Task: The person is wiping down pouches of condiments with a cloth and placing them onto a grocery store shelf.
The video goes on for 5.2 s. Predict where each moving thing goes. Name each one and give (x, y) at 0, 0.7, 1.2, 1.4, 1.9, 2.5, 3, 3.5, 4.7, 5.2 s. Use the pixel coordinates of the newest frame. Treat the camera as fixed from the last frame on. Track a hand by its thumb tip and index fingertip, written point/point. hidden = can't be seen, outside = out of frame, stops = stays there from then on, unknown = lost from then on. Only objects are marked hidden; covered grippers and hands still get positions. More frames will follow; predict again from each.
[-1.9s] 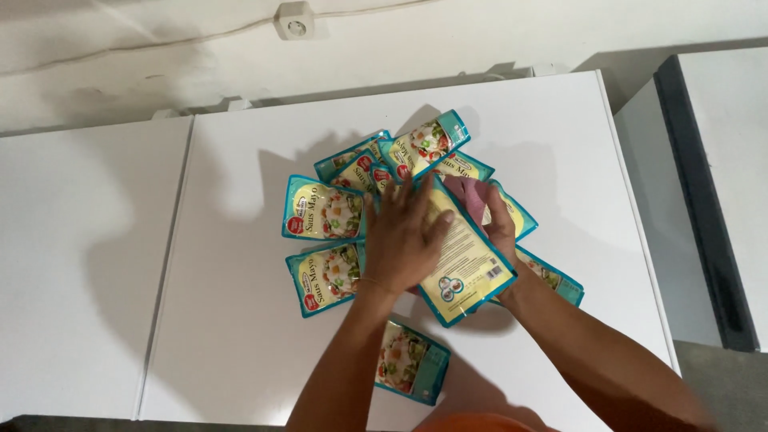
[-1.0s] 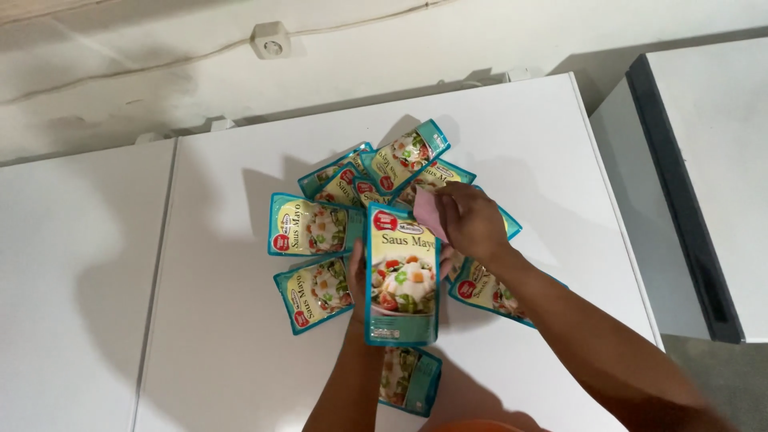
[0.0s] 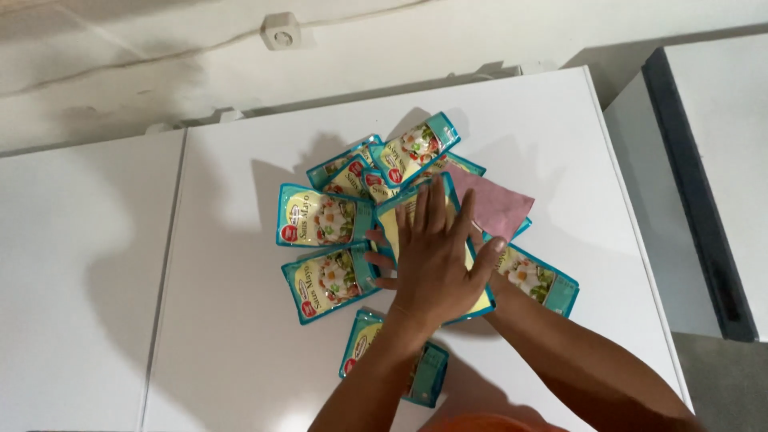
teal Saus Mayo pouch: (434, 250) (439, 226) (450, 224) (450, 216) (438, 85) outside outside outside outside outside
left hand: (499, 244)/(466, 190) (434, 228)/(435, 209) (438, 217)/(441, 204) (439, 206)/(436, 190) (430, 95)/(433, 69) outside outside outside outside outside
right hand: (465, 210)/(400, 203) (453, 196)/(467, 172) (474, 171)/(442, 185) (486, 147)/(445, 166) outside outside outside outside outside outside

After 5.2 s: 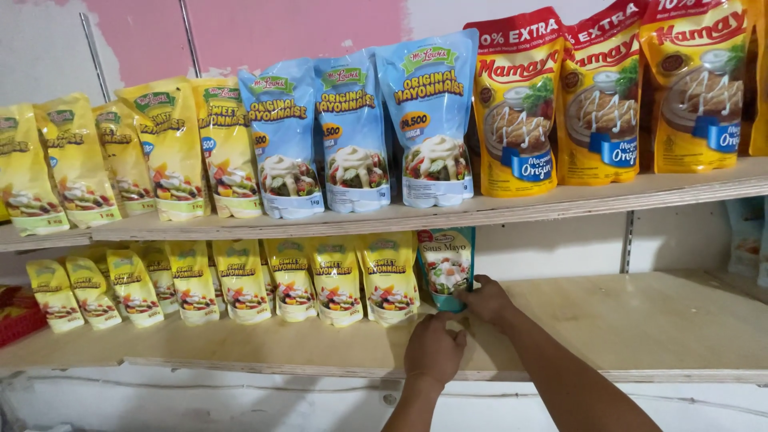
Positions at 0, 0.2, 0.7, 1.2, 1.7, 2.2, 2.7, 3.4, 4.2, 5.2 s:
left hand: (462, 334)/(450, 315) (462, 330)/(454, 322) outside/(503, 428) outside outside outside outside outside outside outside
right hand: (456, 293)/(475, 279) (466, 318)/(489, 286) outside/(506, 400) outside outside outside outside outside outside outside

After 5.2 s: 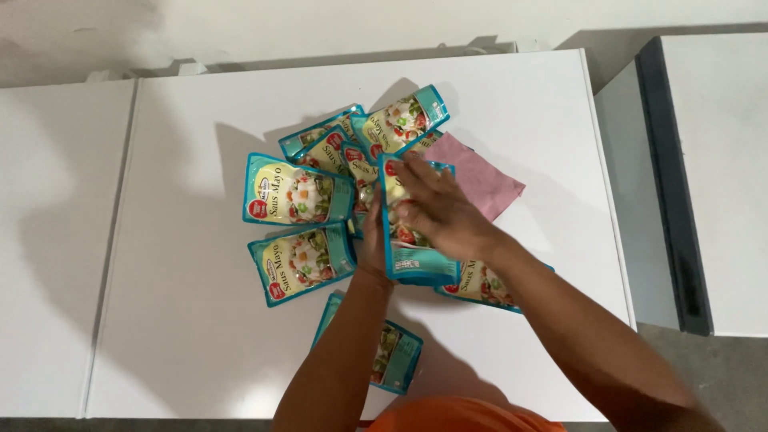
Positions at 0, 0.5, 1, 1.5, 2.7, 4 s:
teal Saus Mayo pouch: (420, 220) (401, 213) (391, 195) (380, 198) (397, 190) (391, 176)
left hand: (374, 187)/(402, 172) (360, 177)/(398, 171) (349, 172)/(392, 158) (336, 173)/(382, 154) (334, 167)/(384, 145) (370, 184)/(391, 156)
right hand: (397, 208)/(397, 164) (420, 274)/(380, 214) (412, 241)/(373, 202) (433, 243)/(409, 192) (438, 247)/(413, 197) (438, 225)/(418, 228)

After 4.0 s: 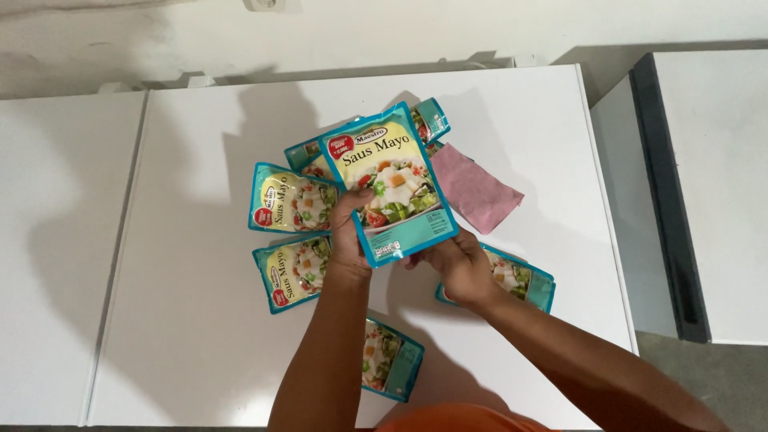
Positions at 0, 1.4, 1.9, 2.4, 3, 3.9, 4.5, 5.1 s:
teal Saus Mayo pouch: (389, 184) (421, 238) (431, 189) outside outside outside outside outside
left hand: (368, 191)/(388, 164) (372, 179)/(393, 179) (382, 116)/(397, 120) outside outside outside outside (402, 144)/(388, 101)
right hand: (434, 231)/(415, 234) (447, 208)/(417, 217) (435, 189)/(421, 176) outside outside outside outside (405, 104)/(390, 31)

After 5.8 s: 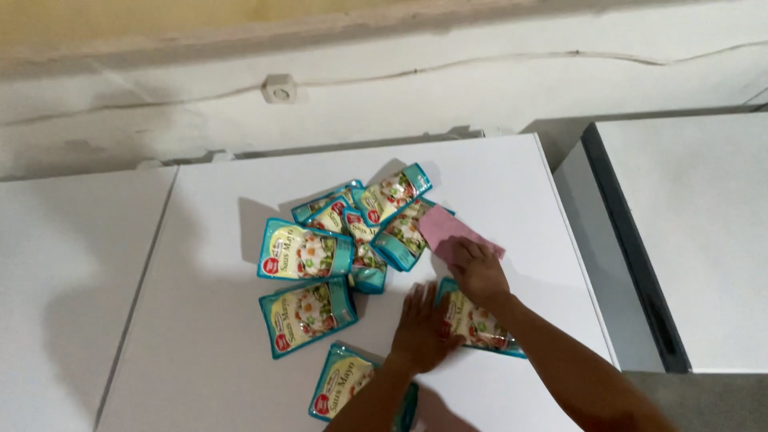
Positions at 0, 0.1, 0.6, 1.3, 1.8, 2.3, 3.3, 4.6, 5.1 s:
teal Saus Mayo pouch: (482, 322) (482, 322) (453, 303) (455, 307) (464, 310) (458, 282) (451, 280) (458, 285) (488, 298)
pink cloth: (457, 234) (458, 236) (467, 241) (456, 294) (479, 275) (548, 281) stops
left hand: (463, 337)/(443, 291) (464, 341)/(444, 290) (426, 294)/(393, 269) (416, 294)/(401, 272) (465, 344)/(436, 283) (435, 327)/(429, 294) (425, 314)/(414, 287) (407, 302)/(405, 298) (429, 307)/(423, 292)
right hand: (451, 270)/(451, 255) (454, 272)/(457, 242) (474, 269)/(483, 268) (434, 315)/(437, 275) (457, 288)/(459, 264) (452, 334)/(454, 289) (467, 319)/(462, 286) (452, 333)/(459, 299) (494, 262)/(451, 270)

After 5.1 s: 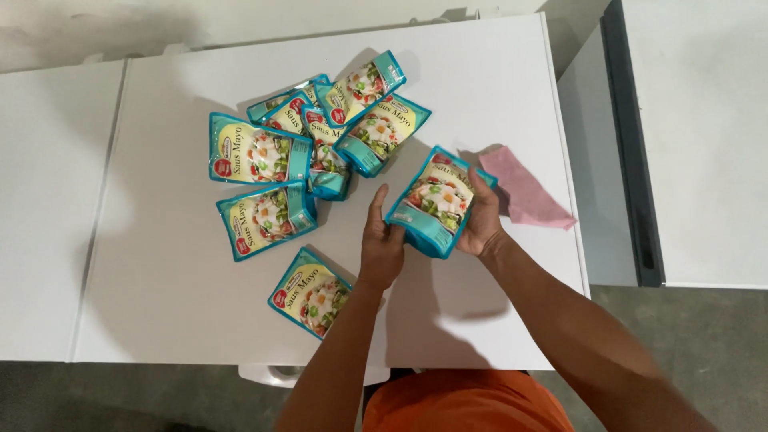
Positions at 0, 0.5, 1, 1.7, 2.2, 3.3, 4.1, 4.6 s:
teal Saus Mayo pouch: (439, 200) (427, 191) (429, 227) (411, 237) (418, 242) (440, 221) (461, 209) (474, 202)
left hand: (397, 215)/(393, 199) (397, 230)/(402, 221) (446, 210)/(400, 167) (388, 199)/(426, 201) (394, 214)/(427, 196) (530, 244)/(490, 182) (497, 247)/(511, 217) (493, 244)/(527, 226)
right hand: (474, 166)/(428, 176) (459, 158)/(418, 165) (470, 167)/(410, 187) (402, 230)/(397, 204) (392, 230)/(410, 183) (481, 192)/(406, 200) (504, 175)/(423, 180) (532, 167)/(443, 156)

